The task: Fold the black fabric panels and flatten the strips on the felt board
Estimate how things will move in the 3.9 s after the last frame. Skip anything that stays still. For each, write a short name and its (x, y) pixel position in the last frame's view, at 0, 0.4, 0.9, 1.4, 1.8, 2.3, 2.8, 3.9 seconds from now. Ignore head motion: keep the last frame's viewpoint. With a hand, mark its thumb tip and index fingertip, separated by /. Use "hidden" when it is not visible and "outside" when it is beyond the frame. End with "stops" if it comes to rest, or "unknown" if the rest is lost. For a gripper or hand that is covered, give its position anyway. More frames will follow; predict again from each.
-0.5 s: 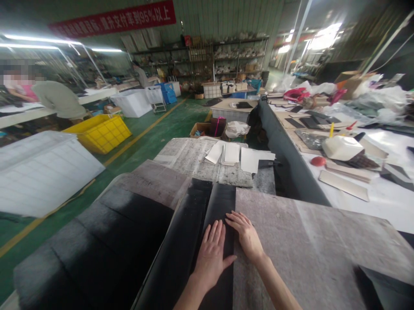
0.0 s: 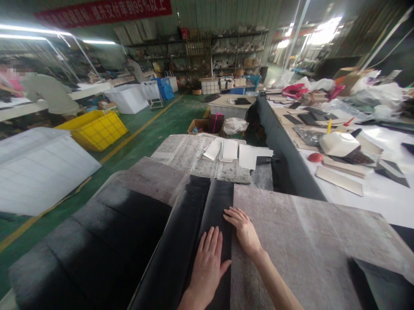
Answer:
left hand: (225, 256)/(222, 232) (224, 258)/(222, 234) (226, 261)/(223, 232) (226, 262)/(223, 233) (226, 267)/(223, 237) (228, 270)/(223, 240) (230, 270)/(222, 242) (220, 258)/(222, 242)
right hand: (234, 223)/(222, 216) (231, 229)/(221, 222) (231, 230)/(221, 222) (231, 230)/(221, 222) (231, 230)/(221, 221) (234, 228)/(223, 222) (230, 236)/(227, 235) (233, 232)/(228, 235)

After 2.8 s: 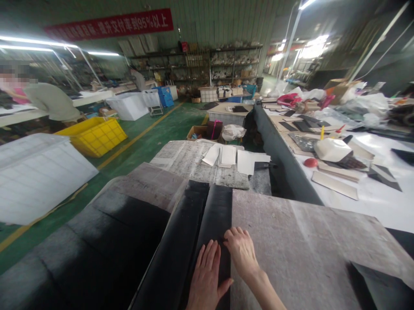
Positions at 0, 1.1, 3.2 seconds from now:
left hand: (230, 276)/(222, 246) (219, 263)/(221, 246) (227, 287)/(224, 256)
right hand: (229, 241)/(226, 239) (232, 236)/(227, 239) outside/(309, 299)

